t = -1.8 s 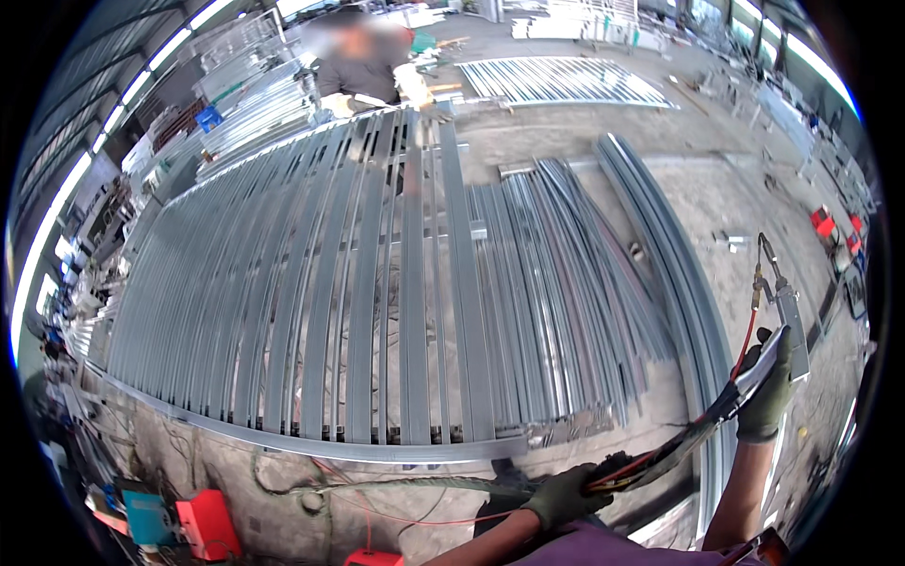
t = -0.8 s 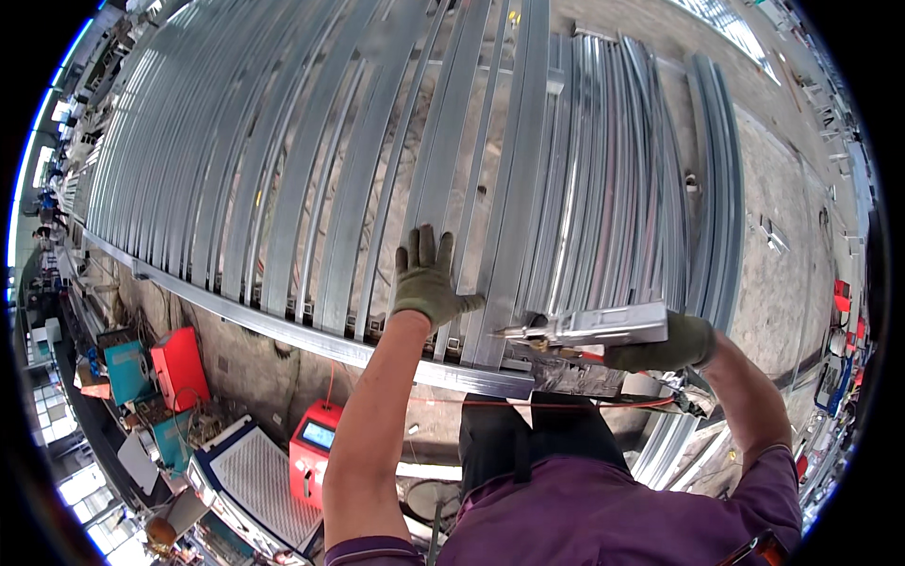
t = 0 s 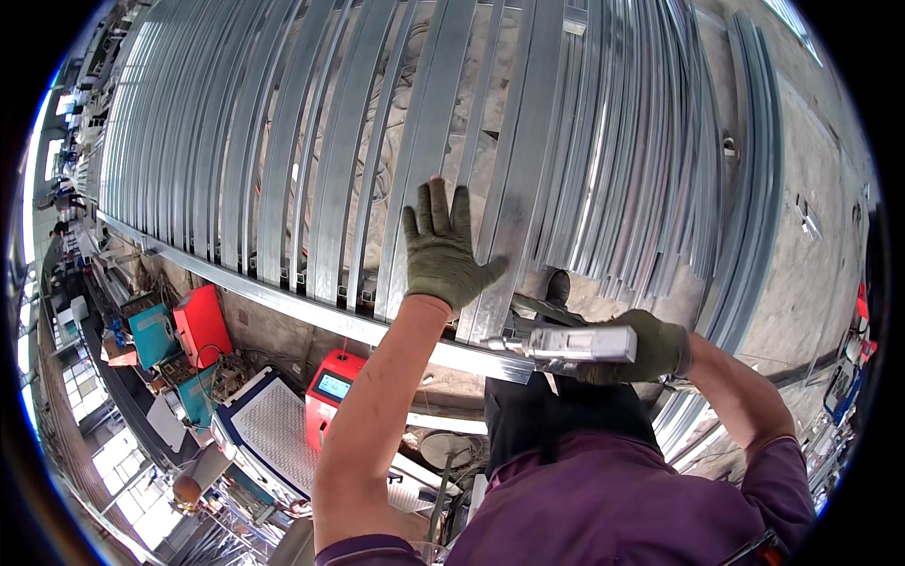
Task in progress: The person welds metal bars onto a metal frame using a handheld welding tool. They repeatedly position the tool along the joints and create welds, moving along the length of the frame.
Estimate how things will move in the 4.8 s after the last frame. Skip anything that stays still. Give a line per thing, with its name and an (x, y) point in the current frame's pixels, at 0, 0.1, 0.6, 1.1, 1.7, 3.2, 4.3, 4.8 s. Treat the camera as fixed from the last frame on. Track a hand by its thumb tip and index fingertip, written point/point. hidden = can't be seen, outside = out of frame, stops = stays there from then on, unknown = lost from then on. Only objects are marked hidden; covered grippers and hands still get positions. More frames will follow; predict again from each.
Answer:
silver handheld welding gun with cable: (577, 344) (575, 368) (552, 412) (547, 419) (506, 434) (524, 433) (540, 339) (539, 341)
left hand: (503, 259)/(457, 180) (522, 229)/(484, 160) (557, 223)/(543, 169) (555, 214)/(543, 161) (538, 210)/(533, 170) (532, 263)/(523, 188) (506, 285)/(482, 190) unknown
right hand: (587, 384)/(574, 350) (586, 404)/(578, 368) (571, 432)/(563, 408) (571, 438)/(559, 411) (533, 448)/(520, 428) (547, 452)/(540, 427) (544, 375)/(533, 344) (541, 374)/(531, 351)

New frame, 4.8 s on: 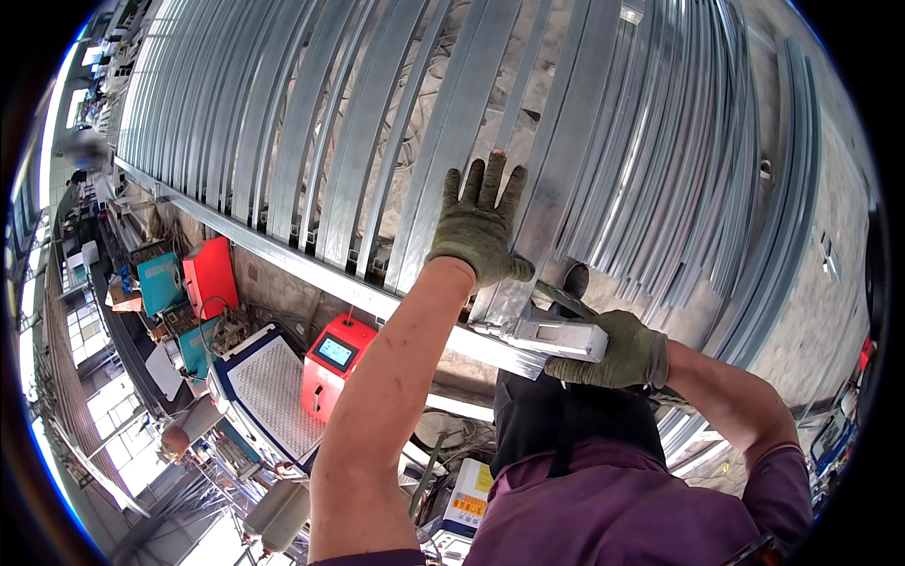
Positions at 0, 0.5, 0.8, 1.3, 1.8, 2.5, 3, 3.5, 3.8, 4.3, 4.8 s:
silver handheld welding gun with cable: (556, 337) (555, 339) (556, 340) (560, 343) (564, 344) (569, 347) (572, 348) (577, 349) (579, 350) stops
right hand: (553, 373)/(546, 345) (552, 380)/(550, 342) (554, 381)/(554, 342) (559, 383)/(558, 347) (562, 385)/(562, 348) (567, 387)/(568, 354) (571, 386)/(569, 355) (575, 385)/(571, 354) (577, 389)/(575, 355) (580, 391)/(578, 356) (584, 394)/(583, 354)

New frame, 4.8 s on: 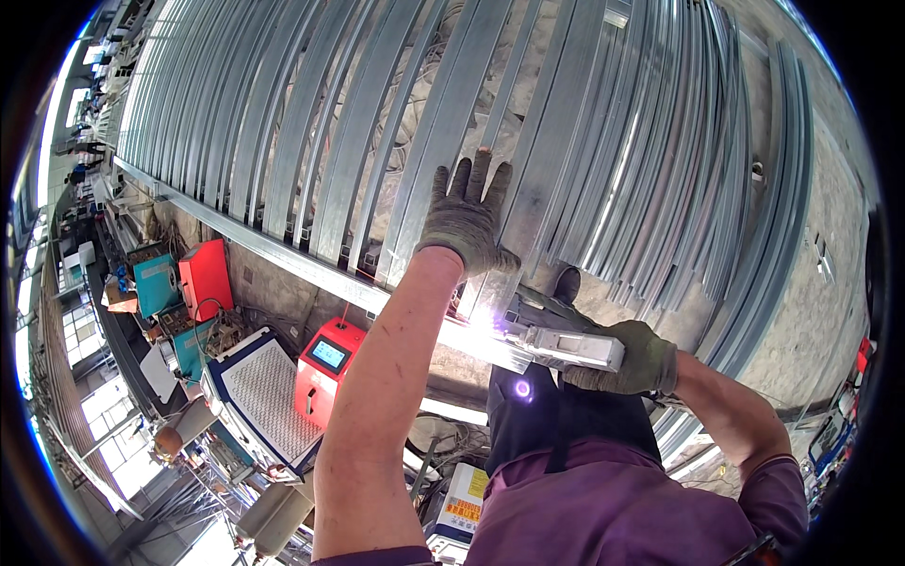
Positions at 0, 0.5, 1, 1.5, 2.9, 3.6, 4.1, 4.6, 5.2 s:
silver handheld welding gun with cable: (571, 347) (575, 349) (580, 350) (581, 353) (656, 319) (619, 345) (596, 346) (591, 343) (587, 337)
right hand: (572, 386)/(571, 349) (575, 389)/(572, 352) (579, 391)/(577, 353) (582, 391)/(580, 349) (633, 359)/(628, 337) (614, 374)/(605, 373) (585, 371)/(569, 351) (578, 368)/(564, 349) (581, 359)/(567, 347)

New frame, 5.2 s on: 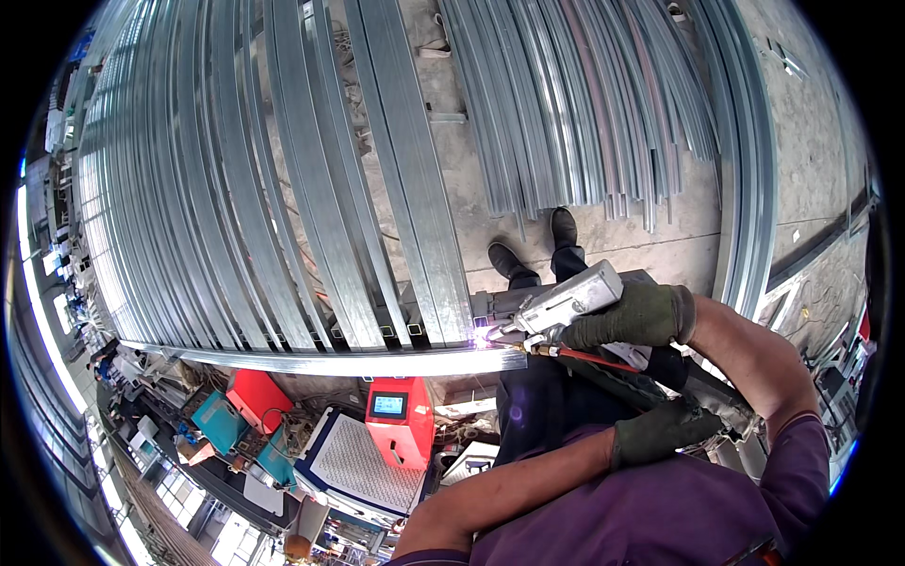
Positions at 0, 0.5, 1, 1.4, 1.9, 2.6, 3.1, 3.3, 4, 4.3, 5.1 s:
silver handheld welding gun with cable: (568, 303) (570, 306) (568, 308) (608, 292) (524, 304) (511, 305) (516, 323) (517, 333) (513, 345) (518, 346) (481, 324)
left hand: (692, 441)/(720, 418) (691, 445)/(716, 430) (714, 427)/(716, 424) (716, 444)/(714, 426) (390, 283)/(386, 292) (412, 260)/(404, 282) (408, 268)/(403, 295) (412, 265)/(399, 294) (411, 265)/(402, 292) (410, 265)/(401, 291) (412, 264)/(397, 297)
right hand: (566, 335)/(557, 319) (565, 342)/(558, 320) (564, 348)/(555, 324) (611, 346)/(591, 318) (525, 352)/(502, 318) (513, 355)/(502, 322) (524, 373)/(506, 328) (521, 384)/(511, 329) (519, 395)/(511, 335) (520, 392)/(517, 336) (485, 366)/(477, 329)

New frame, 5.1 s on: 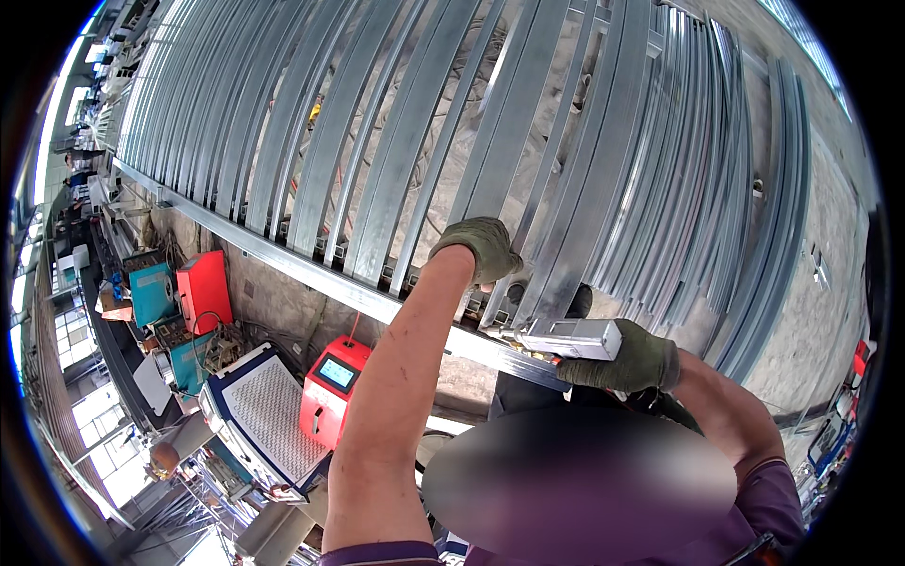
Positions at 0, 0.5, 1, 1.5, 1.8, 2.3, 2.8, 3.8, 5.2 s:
silver handheld welding gun with cable: (570, 338) (568, 337) (569, 337) (572, 340) (575, 341) (593, 343) (568, 346) (511, 318) (508, 323)
left hand: (518, 261)/(486, 281) (519, 262)/(489, 280) (512, 261)/(488, 278) (512, 262)/(491, 275) (513, 262)/(486, 278) (515, 264)/(480, 277) (508, 258)/(484, 260) (479, 252)/(443, 234) (483, 251)/(441, 237)
right hand: (565, 373)/(555, 342) (563, 371)/(555, 343) (564, 373)/(556, 346) (567, 373)/(561, 350) (570, 374)/(560, 348) (587, 381)/(573, 351) (557, 386)/(557, 356) (501, 357)/(500, 325) (497, 362)/(508, 338)

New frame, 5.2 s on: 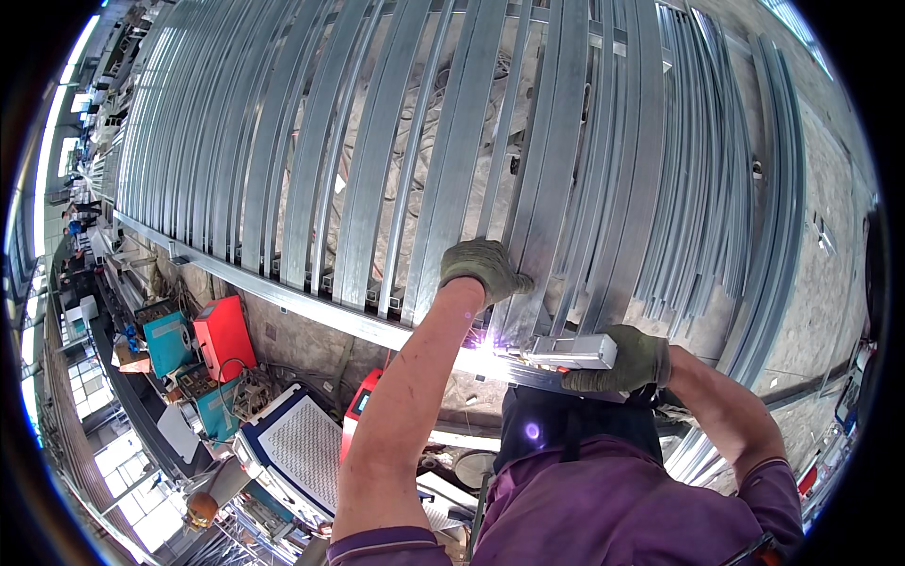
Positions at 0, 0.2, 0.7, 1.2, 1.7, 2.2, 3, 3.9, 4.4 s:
silver handheld welding gun with cable: (570, 352) (570, 352) (574, 352) (577, 352) (581, 351) (585, 352) (591, 353) (595, 355) (597, 356)
right hand: (568, 390)/(568, 365) (569, 389)/(569, 364) (572, 390)/(570, 363) (577, 390)/(574, 362) (580, 391)/(579, 363) (581, 391)/(580, 363) (587, 392)/(587, 365) (592, 392)/(595, 373) (594, 393)/(597, 375)

